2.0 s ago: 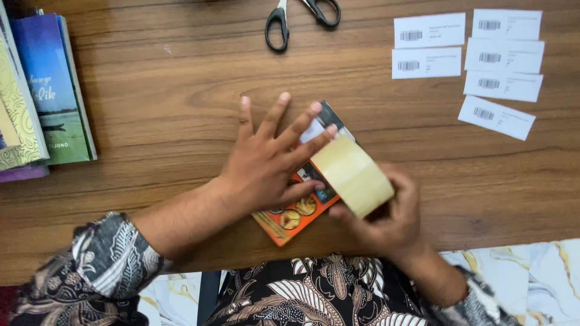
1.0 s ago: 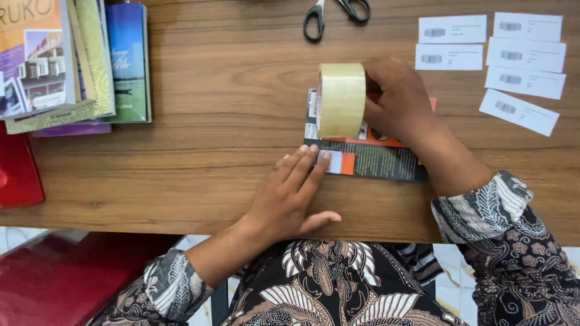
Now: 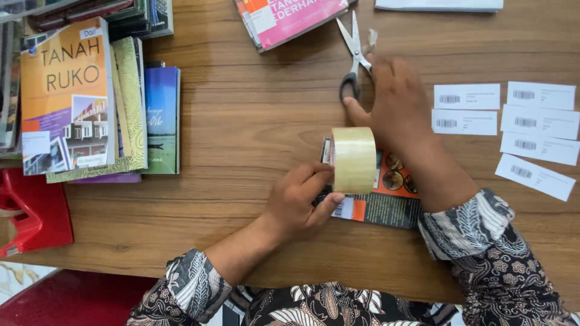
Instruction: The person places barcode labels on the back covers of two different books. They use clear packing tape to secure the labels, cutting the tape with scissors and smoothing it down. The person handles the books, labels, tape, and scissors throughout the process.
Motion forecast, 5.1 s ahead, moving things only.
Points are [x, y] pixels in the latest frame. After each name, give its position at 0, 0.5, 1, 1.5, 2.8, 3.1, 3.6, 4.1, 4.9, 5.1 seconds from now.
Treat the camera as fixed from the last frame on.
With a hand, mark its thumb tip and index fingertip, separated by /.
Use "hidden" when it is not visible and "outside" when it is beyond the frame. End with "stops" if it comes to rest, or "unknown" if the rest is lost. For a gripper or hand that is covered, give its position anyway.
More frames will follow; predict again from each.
black-handled scissors: [357, 58] [377, 72] [477, 162] [410, 203] [391, 193] [379, 187] [378, 188] [377, 191] [376, 199] [377, 200]
left hand: [340, 194]/[334, 177] [341, 188]/[330, 174] [340, 183]/[332, 167] [334, 193]/[337, 170] [331, 181]/[329, 173] [334, 183]/[331, 173] stops
right hand: [348, 99]/[370, 61] [369, 97]/[391, 85] [464, 206]/[464, 152] [425, 228]/[418, 191] [423, 206]/[399, 182] [408, 200]/[385, 174] [411, 199]/[392, 183] [412, 207]/[392, 189] [399, 235]/[386, 191] [400, 237]/[388, 192]

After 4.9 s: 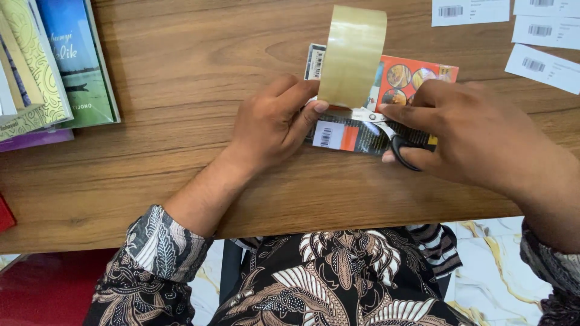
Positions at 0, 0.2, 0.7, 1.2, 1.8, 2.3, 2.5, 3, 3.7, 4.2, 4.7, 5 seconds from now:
roll of clear packing tape: [353, 57] [354, 59] [354, 58] [357, 59] [355, 58] [214, 31] [223, 43] [224, 15] stops
black-handled scissors: [372, 117] [374, 118] [379, 122] [370, 115] [385, 135] [405, 17] outside outside stops
left hand: [319, 103]/[321, 91] [321, 104]/[324, 91] [321, 104]/[324, 84] [325, 105]/[325, 89] [307, 100]/[317, 75] [181, 67]/[185, 54] [195, 77]/[204, 67] [321, 119]/[321, 116] [329, 133]/[336, 103] [323, 135]/[326, 105] [328, 104]/[322, 99] [315, 97]/[322, 92]
right hand: [397, 159]/[383, 108] [398, 160]/[385, 109] [400, 162]/[397, 114] [406, 141]/[389, 114] [397, 178]/[390, 112] [387, 70]/[421, 19] [350, 10]/outside [337, 20]/outside [357, 132]/[345, 102] [344, 152]/[355, 106] [346, 138]/[349, 138] [339, 139]/[353, 86]

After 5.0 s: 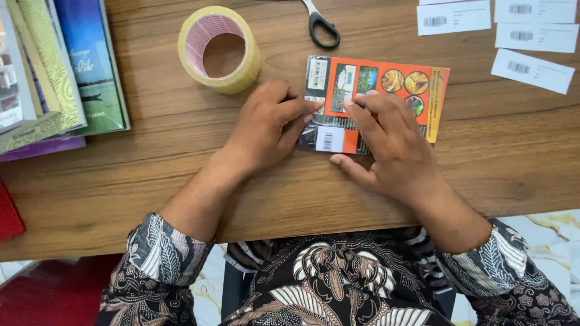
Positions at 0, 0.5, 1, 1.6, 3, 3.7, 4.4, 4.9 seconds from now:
orange and black paperback book: [373, 109] [373, 109] [373, 109] [378, 93] [375, 128] [391, 116] [366, 61] [392, 65]
left hand: [308, 115]/[315, 110] [320, 119]/[297, 109] [318, 111]/[308, 74] [322, 125]/[335, 111] [326, 152]/[328, 131] [313, 145]/[320, 126] [335, 143]/[358, 134] [329, 148]/[336, 114]
right hand: [333, 154]/[344, 104] [324, 150]/[340, 95] [323, 150]/[342, 93] [343, 142]/[354, 110] [375, 128]/[362, 126] [395, 142]/[372, 157] [397, 121]/[410, 119] [402, 112]/[442, 99]

